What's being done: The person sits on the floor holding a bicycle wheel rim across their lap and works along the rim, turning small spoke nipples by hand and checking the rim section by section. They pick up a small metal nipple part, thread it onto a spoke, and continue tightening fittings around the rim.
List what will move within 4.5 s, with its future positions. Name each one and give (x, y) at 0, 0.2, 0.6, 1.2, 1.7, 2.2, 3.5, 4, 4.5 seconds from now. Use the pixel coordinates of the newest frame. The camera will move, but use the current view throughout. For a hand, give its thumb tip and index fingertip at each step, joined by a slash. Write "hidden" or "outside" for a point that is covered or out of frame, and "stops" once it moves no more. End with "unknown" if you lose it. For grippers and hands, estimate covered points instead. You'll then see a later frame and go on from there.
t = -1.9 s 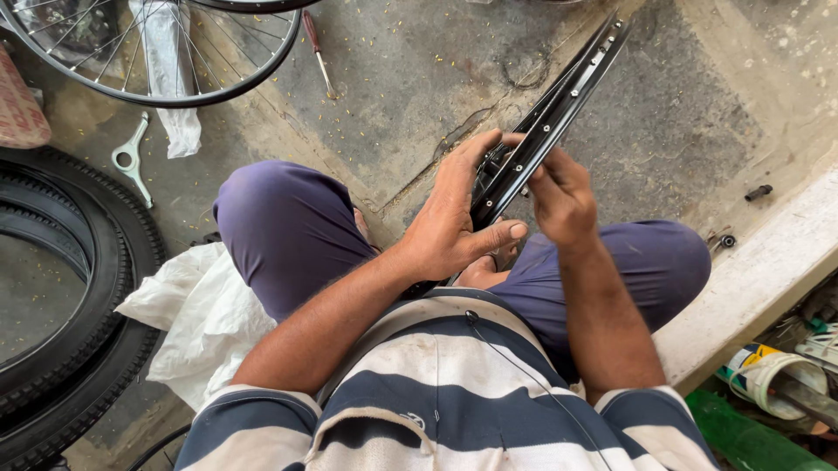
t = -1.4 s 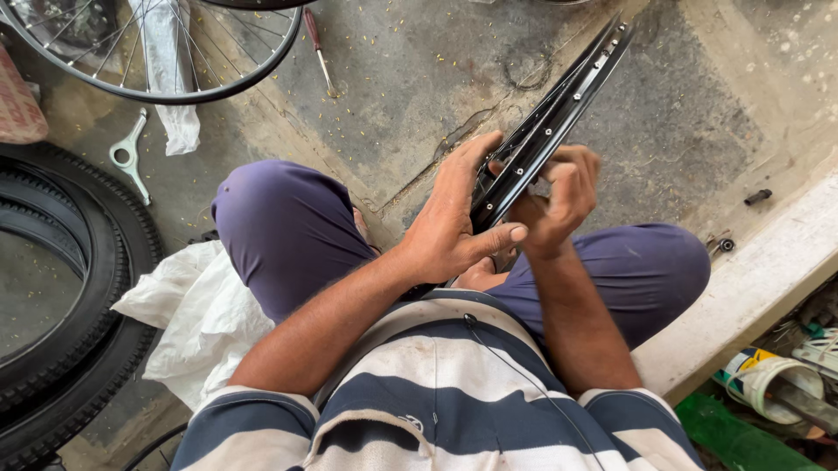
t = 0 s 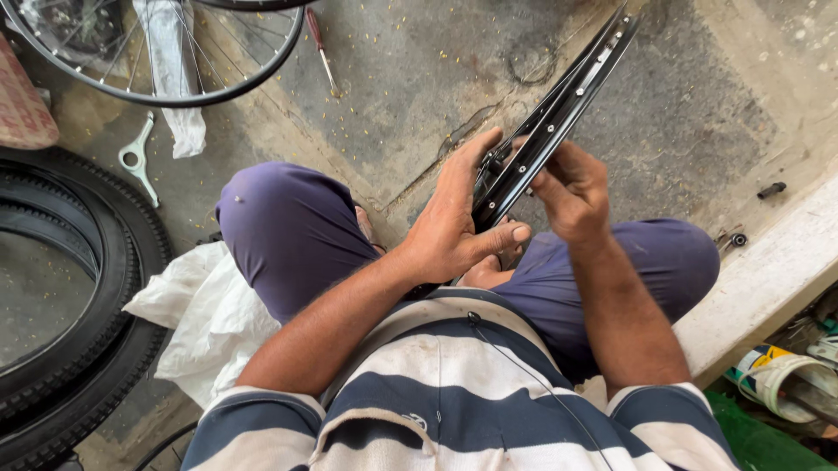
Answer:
left hand: (523, 238)/(489, 130) (522, 236)/(487, 130) (517, 231)/(481, 127) (538, 196)/(522, 74) (502, 236)/(508, 150) (479, 173)/(512, 154) (510, 166)/(534, 158) (518, 169)/(542, 192) (509, 180)/(530, 178)
right hand: (536, 173)/(525, 144) (538, 158)/(518, 144) (528, 153)/(510, 144) (517, 160)/(526, 144) (528, 181)/(534, 168) (512, 191)/(519, 154) (496, 168)/(532, 169) (517, 209)/(516, 158) (518, 198)/(506, 159)

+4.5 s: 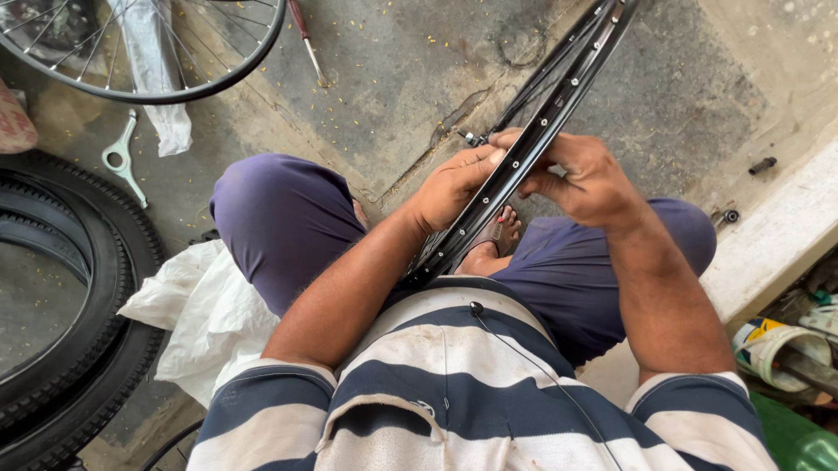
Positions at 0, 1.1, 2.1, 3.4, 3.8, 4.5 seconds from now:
black spoked bicycle wheel: (526, 141) (516, 129) (525, 133) (522, 129) (495, 127) (509, 114)
left hand: (506, 161)/(526, 158) (492, 146)/(522, 153) (510, 119)/(544, 150) (481, 125)/(511, 129) (493, 204)/(463, 103) (510, 208)/(454, 103)
right hand: (515, 179)/(502, 140) (508, 172)/(510, 128) (517, 176)/(513, 126) (477, 142)/(520, 145) (496, 149)/(504, 137) (477, 129)/(513, 137)

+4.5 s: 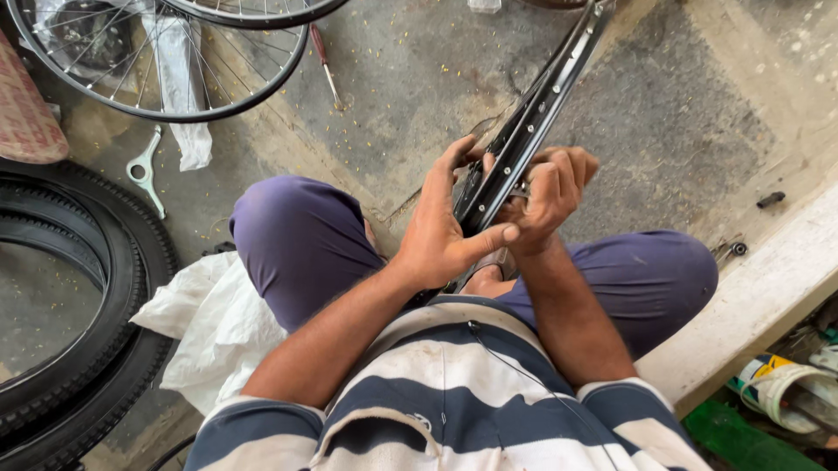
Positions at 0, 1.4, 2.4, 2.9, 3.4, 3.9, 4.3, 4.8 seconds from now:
right hand: (486, 162)/(519, 172) (503, 173)/(512, 162) (479, 170)/(501, 149) (517, 163)/(500, 145) (498, 173)/(513, 161) (487, 165)/(504, 146) (513, 171)/(506, 159) (520, 164)/(499, 145)

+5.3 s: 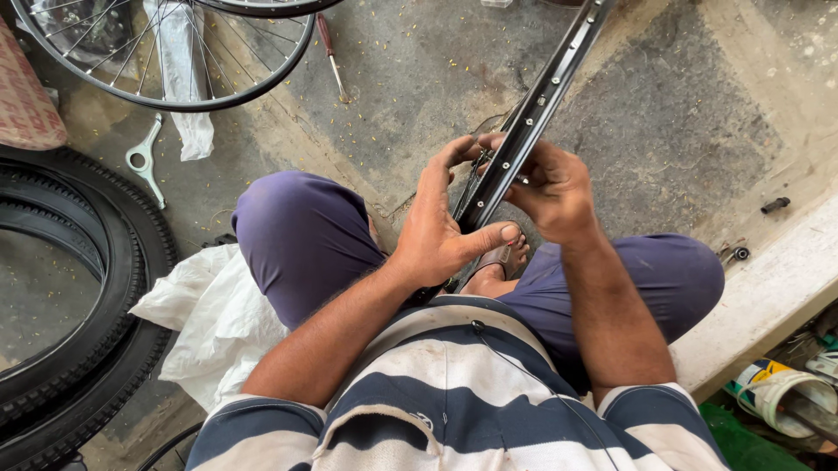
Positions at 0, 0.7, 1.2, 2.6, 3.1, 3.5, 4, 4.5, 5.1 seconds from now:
right hand: (501, 182)/(501, 147) (525, 167)/(505, 142) (491, 165)/(524, 166) (499, 181)/(530, 171) (519, 172)/(505, 143) (505, 172)/(531, 173) (531, 164)/(513, 140) (535, 158)/(524, 140) (492, 166)/(525, 155)

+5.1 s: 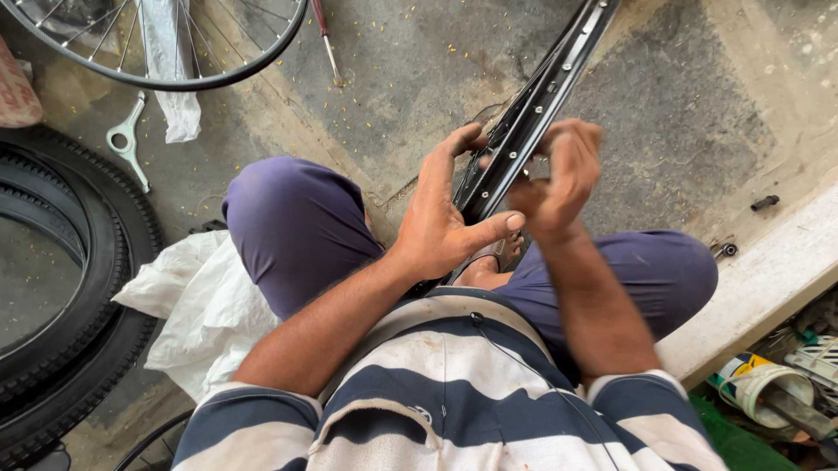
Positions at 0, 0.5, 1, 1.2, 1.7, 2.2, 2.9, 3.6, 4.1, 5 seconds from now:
black spoked bicycle wheel: (519, 141) (525, 141) (529, 138) (530, 138) (528, 140) (529, 142) (508, 137) (490, 141) (495, 137) (507, 151)
left hand: (517, 229)/(471, 128) (521, 232)/(476, 131) (521, 229)/(476, 129) (522, 233)/(478, 129) (522, 234)/(476, 130) (520, 233)/(480, 135) (499, 214)/(489, 113) (503, 197)/(466, 99) (512, 200)/(474, 101) (529, 203)/(498, 102)
right hand: (492, 156)/(527, 145) (534, 152)/(512, 137) (489, 149)/(536, 154) (515, 166)/(528, 153) (505, 177)/(509, 142) (518, 158)/(529, 148) (516, 159)/(522, 139) (512, 129)/(492, 107) (487, 142)/(511, 131) (505, 139)/(498, 109)

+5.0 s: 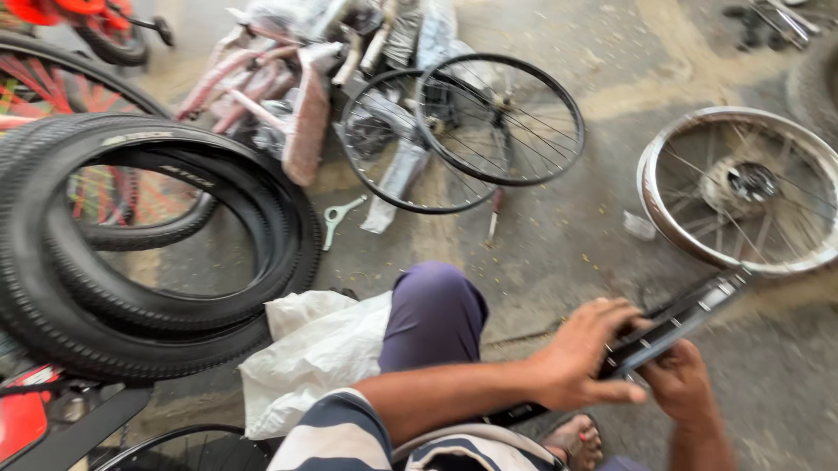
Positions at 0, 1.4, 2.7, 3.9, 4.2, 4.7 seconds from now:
black spoked bicycle wheel: (626, 353) (642, 346) (646, 349) (650, 362) stops
left hand: (637, 402)/(632, 312) (633, 413)/(620, 317) (636, 420)/(622, 318) (569, 450)/(592, 392) (574, 450)/(596, 395) (575, 449)/(592, 389)
right hand: (625, 345)/(625, 320) (621, 350)/(650, 359) (630, 372)/(639, 342) (661, 373)/(649, 345) (628, 369)/(649, 360) (653, 378)/(643, 360)

